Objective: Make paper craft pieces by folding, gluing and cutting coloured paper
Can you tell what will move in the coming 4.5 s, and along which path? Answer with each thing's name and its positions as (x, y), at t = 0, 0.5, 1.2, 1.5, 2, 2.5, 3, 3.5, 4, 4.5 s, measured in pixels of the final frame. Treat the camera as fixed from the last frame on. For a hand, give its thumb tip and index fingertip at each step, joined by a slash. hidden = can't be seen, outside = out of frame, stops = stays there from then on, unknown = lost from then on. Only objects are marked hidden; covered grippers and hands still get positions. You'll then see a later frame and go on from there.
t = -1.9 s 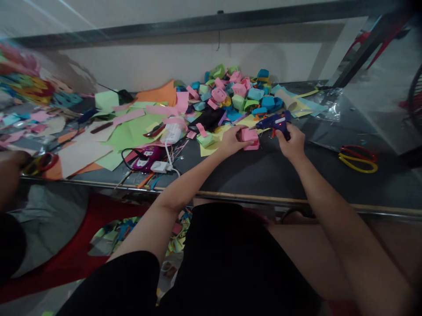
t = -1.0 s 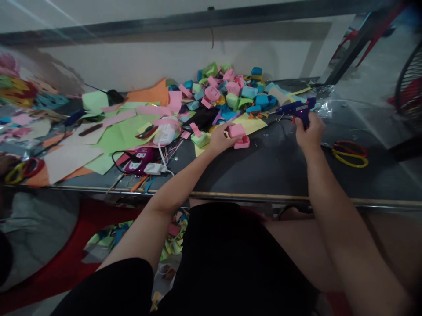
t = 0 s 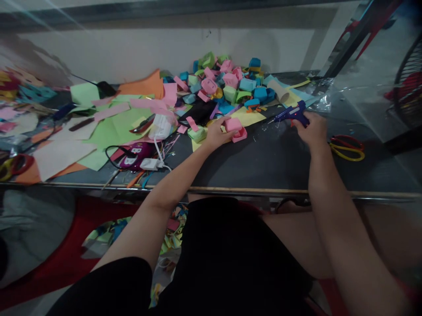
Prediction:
left hand: (235, 132)/(232, 119) (237, 134)/(234, 121) (237, 135)/(235, 121) (237, 135)/(236, 121) (237, 129)/(232, 117) (236, 131)/(232, 118) (243, 139)/(241, 118) (242, 138)/(248, 123) (230, 114)/(234, 114) (209, 128)/(207, 118)
right hand: (292, 121)/(295, 114) (292, 122)/(295, 114) (292, 122)/(296, 115) (298, 119)/(301, 113) (291, 118)/(291, 117) (299, 119)/(301, 117) (314, 115)/(316, 110) (302, 115)/(298, 115) (287, 123)/(291, 133) (287, 120)/(286, 131)

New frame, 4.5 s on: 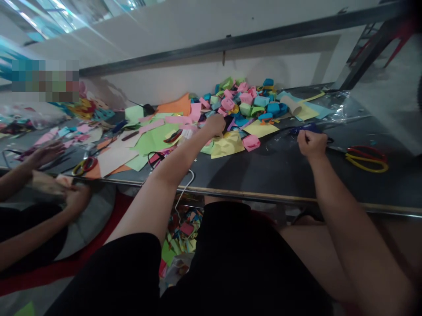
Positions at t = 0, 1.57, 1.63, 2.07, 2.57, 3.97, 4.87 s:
small golden-yellow paper strip: hidden (226, 125) (227, 126) (230, 124) hidden (254, 141) (252, 147)
left hand: (225, 139)/(225, 130) (223, 118)/(222, 123) (223, 119)/(221, 124) (226, 124)/(224, 127) unknown
right hand: (299, 132)/(298, 142) (301, 129)/(298, 140) (300, 129)/(298, 140) (296, 129)/(295, 140) (292, 130)/(292, 137) (255, 138)/(256, 141) (259, 147)/(255, 149)

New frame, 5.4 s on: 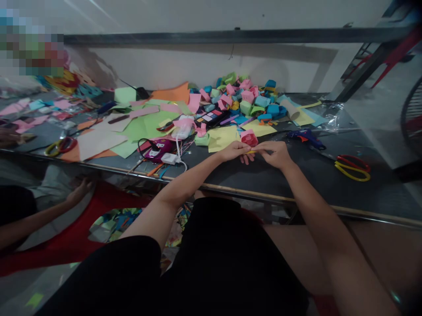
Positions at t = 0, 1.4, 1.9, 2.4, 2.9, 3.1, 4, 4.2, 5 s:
small golden-yellow paper strip: (251, 152) (253, 146) (255, 148) (254, 148) (254, 146) (253, 149) (252, 148) (252, 147) (253, 143)
left hand: (255, 148)/(252, 157) (254, 144)/(255, 148) (254, 150)/(254, 147) (253, 149)/(251, 148) (253, 142)/(251, 146) (255, 150)/(253, 147) (250, 148)/(253, 146) (250, 148)/(254, 146) (251, 143)/(251, 142)
right hand: (258, 150)/(251, 152) (255, 143)/(253, 145) (250, 146)/(252, 149) (250, 147)/(249, 150) (250, 148)/(251, 147) (250, 149)/(251, 149) (250, 150)/(251, 149) (251, 149)/(251, 149) (251, 150)/(253, 137)

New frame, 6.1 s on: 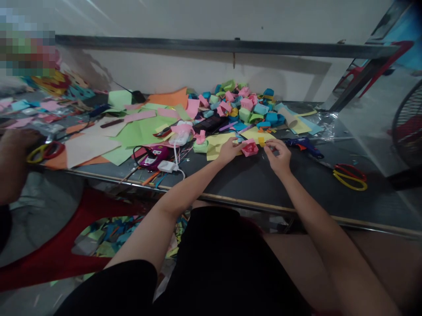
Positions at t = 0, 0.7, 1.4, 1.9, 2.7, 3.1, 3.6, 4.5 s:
pink folded paper box: (249, 147) (249, 148) (254, 153) (257, 153) (251, 152) (249, 157) stops
small golden-yellow paper strip: (261, 140) (251, 151) (258, 151) (269, 141) (263, 145) (256, 150) stops
left hand: (245, 143)/(238, 140) (244, 147)/(243, 140) (248, 150)/(247, 148) (250, 155)/(251, 156) (249, 152)/(249, 142) (251, 151)/(251, 150) (251, 156)/(250, 149) (252, 158)/(250, 153)
right hand: (265, 145)/(264, 146) (255, 154)/(255, 155) (259, 153)/(261, 155) (269, 143)/(268, 146) (261, 146)/(263, 149) (261, 153)/(261, 153) (260, 154)/(261, 154) (256, 152)/(257, 153)

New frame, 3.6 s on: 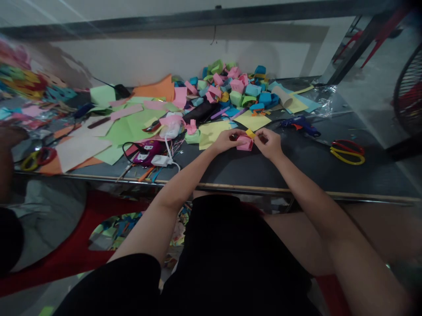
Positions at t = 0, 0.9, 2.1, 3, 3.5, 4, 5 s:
small golden-yellow paper strip: (251, 133) (248, 135) (254, 130) (246, 149) (253, 137) (249, 141) (257, 132)
right hand: (254, 138)/(256, 139) (251, 136)/(252, 138) (253, 132)/(255, 134) (251, 148)/(248, 147) (257, 140)/(257, 140) (255, 143)/(254, 142) (261, 134)/(260, 135)

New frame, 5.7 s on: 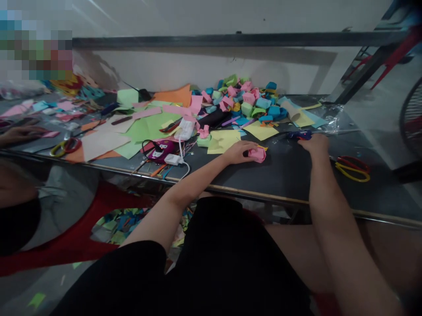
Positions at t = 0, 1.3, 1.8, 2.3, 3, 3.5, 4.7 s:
blue hot glue gun: (303, 136) (276, 130) (276, 131) (275, 135) (287, 129) (295, 134) (301, 136)
left hand: (255, 160)/(257, 151) (254, 156)/(253, 141) (253, 156)/(253, 142) (253, 158)/(253, 144) (253, 156)/(248, 147) (254, 161)/(248, 152) (256, 162)/(254, 147)
right hand: (297, 142)/(304, 138) (276, 136)/(276, 128) (275, 138)/(276, 130) (277, 138)/(276, 131) (285, 137)/(290, 127) (293, 133)/(305, 125) (268, 144)/(264, 146)

